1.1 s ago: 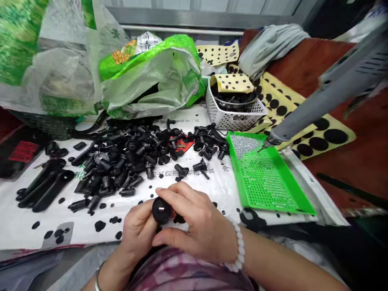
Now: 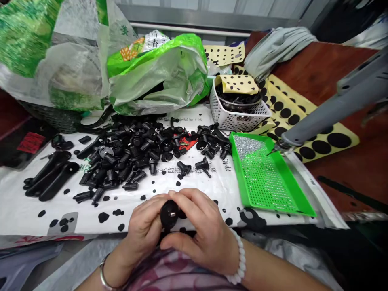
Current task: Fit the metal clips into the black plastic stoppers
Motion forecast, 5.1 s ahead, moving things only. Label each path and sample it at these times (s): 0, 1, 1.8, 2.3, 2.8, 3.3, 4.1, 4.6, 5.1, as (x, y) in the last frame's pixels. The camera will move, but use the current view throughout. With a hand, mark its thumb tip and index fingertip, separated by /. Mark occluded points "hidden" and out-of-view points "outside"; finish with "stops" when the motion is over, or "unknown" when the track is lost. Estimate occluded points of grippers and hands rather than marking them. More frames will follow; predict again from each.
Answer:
black round stopper cap with metal clip: (169, 214) (192, 199) (199, 202) (190, 204) (188, 203) (191, 203) (193, 217) (192, 222) (196, 222)
black plastic stopper sleeve: (130, 187) (130, 187) (148, 190) (164, 193) (172, 202) (175, 204) (182, 211) (183, 222) (186, 221)
left hand: (166, 210)/(176, 208) (125, 189)/(121, 184) (150, 193)/(146, 187) (163, 196)/(163, 188) (173, 203)/(178, 199) (172, 203)/(179, 198) (179, 212)/(188, 201) (184, 226)/(194, 220) (189, 225)/(192, 226)
right hand: (162, 246)/(169, 195) (199, 200)/(197, 197) (206, 201)/(203, 200) (197, 202)/(193, 200) (196, 202)/(192, 199) (199, 204)/(196, 200) (206, 221)/(199, 218) (201, 224)/(193, 222) (205, 226)/(194, 211)

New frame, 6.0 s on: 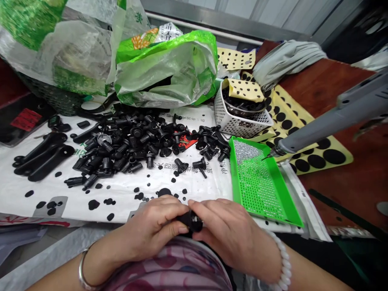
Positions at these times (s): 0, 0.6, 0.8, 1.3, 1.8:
black round stopper cap with metal clip: (195, 221) (198, 215) (195, 216) (196, 208) hidden
black plastic stopper sleeve: (184, 219) (188, 214) (186, 213) (186, 206) hidden
left hand: (185, 221)/(191, 220) (185, 219)/(194, 214) (185, 219)/(192, 217) (183, 211)/(193, 203) (135, 128)/(129, 113)
right hand: (193, 233)/(187, 206) (191, 246)/(193, 202) (186, 232)/(190, 204) (200, 228)/(190, 204) (201, 180)/(200, 173)

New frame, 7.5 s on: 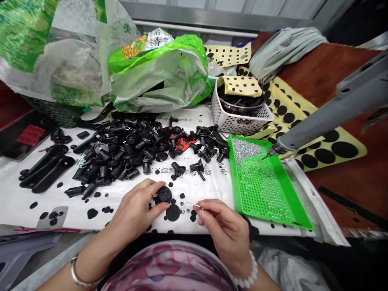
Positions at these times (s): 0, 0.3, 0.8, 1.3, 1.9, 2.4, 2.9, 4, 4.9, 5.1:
black round stopper cap: (164, 195) (167, 197) (167, 201) (173, 206) (172, 214) (172, 211) (170, 209) (174, 207) stops
thin metal clip: (194, 205) (176, 203) (175, 206) (177, 207) (177, 209) (176, 210) (180, 211) (178, 206) stops
left hand: (167, 201)/(166, 184) (168, 205)/(169, 188) (168, 207)/(170, 188) (173, 211)/(176, 193) (172, 225)/(180, 207) (165, 214)/(177, 200) (166, 209)/(177, 201) (166, 207)/(176, 209) (170, 212)/(175, 210) (170, 210)/(174, 213)
right hand: (202, 212)/(198, 207) (186, 209)/(180, 205) (184, 211)/(176, 210) (180, 209)/(176, 209) (180, 212)/(176, 216) (178, 210)/(176, 209) (176, 213)/(171, 210) (166, 222)/(169, 192) (164, 227)/(173, 196) (160, 226)/(168, 194)

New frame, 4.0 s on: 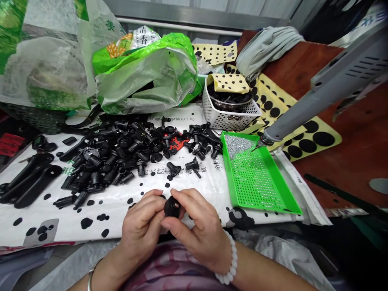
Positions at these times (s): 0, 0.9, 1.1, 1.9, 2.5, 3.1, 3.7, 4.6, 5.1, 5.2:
black round stopper cap: (172, 208) (173, 210) (172, 208) (172, 207) (168, 200) (179, 201) (177, 200) (160, 221) (158, 232) (156, 232)
thin metal clip: (176, 206) (177, 208) (175, 206) (175, 208) (171, 199) (184, 198) (182, 197) hidden hidden hidden
black plastic stopper sleeve: (64, 201) (64, 201) (64, 201) (64, 201) (64, 201) (64, 201) (40, 209) (150, 217) (145, 230) (146, 230)
left hand: (165, 208)/(174, 209) (169, 213)/(174, 210) (169, 211)/(173, 213) (160, 209)/(170, 208) (163, 198)/(171, 196) (104, 207)/(106, 192) (55, 206)/(47, 199) (151, 220)/(163, 205) (145, 235)/(158, 221) (151, 231)/(164, 223)
right hand: (165, 223)/(167, 192) (164, 228)/(171, 196) (160, 228)/(166, 195) (169, 220)/(164, 194) (166, 212)/(169, 186) (185, 201)/(183, 197) (183, 199)/(182, 196) (170, 224)/(158, 223) (169, 238)/(161, 239) (168, 237)/(158, 238)

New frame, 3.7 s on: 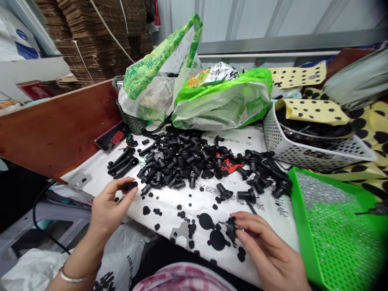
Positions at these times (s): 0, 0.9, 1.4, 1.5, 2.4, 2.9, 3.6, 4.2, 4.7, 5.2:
black round stopper cap: (232, 230) (218, 245) (218, 256) (214, 255) (222, 241) (218, 229) (223, 230) (231, 236) (236, 231) (234, 219)
black plastic stopper sleeve: (129, 187) (203, 234) (204, 246) (203, 246) (212, 235) (208, 227) (213, 228) (224, 233) (230, 228) (226, 217)
left hand: (136, 188)/(133, 181) (203, 237)/(219, 229) (203, 251)/(214, 243) (208, 250)/(218, 249) (211, 235)/(219, 240) (209, 229)/(217, 234) (214, 231)/(222, 228) (219, 230)/(232, 224) (221, 227)/(235, 220) (223, 223)/(232, 211)
right hand: (239, 233)/(238, 228) (234, 256)/(222, 247) (234, 272)/(223, 266) (229, 268)/(217, 263) (224, 264)/(217, 227) (214, 239)/(217, 222) (222, 239)/(217, 221) (231, 217)/(224, 252) (233, 216)/(225, 241) (233, 216)/(224, 217)

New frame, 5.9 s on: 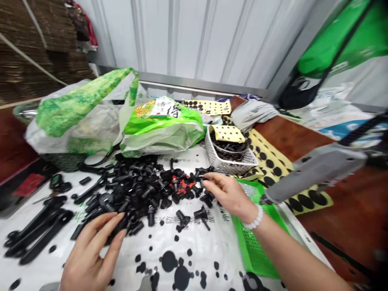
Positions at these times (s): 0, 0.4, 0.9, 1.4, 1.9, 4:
bright green printed rice bag: (162, 128) (162, 128) (160, 120) (166, 114) (162, 119) hidden
translucent white and green plastic bag: (82, 116) (82, 116) (90, 109) (86, 116) (93, 112) hidden
left hand: (118, 235)/(122, 215) (66, 232)/(74, 210) (131, 140)/(132, 132) (137, 132)/(135, 117) (130, 139)/(131, 125) unknown
right hand: (203, 183)/(201, 179) (172, 173)/(168, 173) (157, 138)/(155, 134) (149, 158)/(148, 157) (161, 164)/(160, 165) unknown

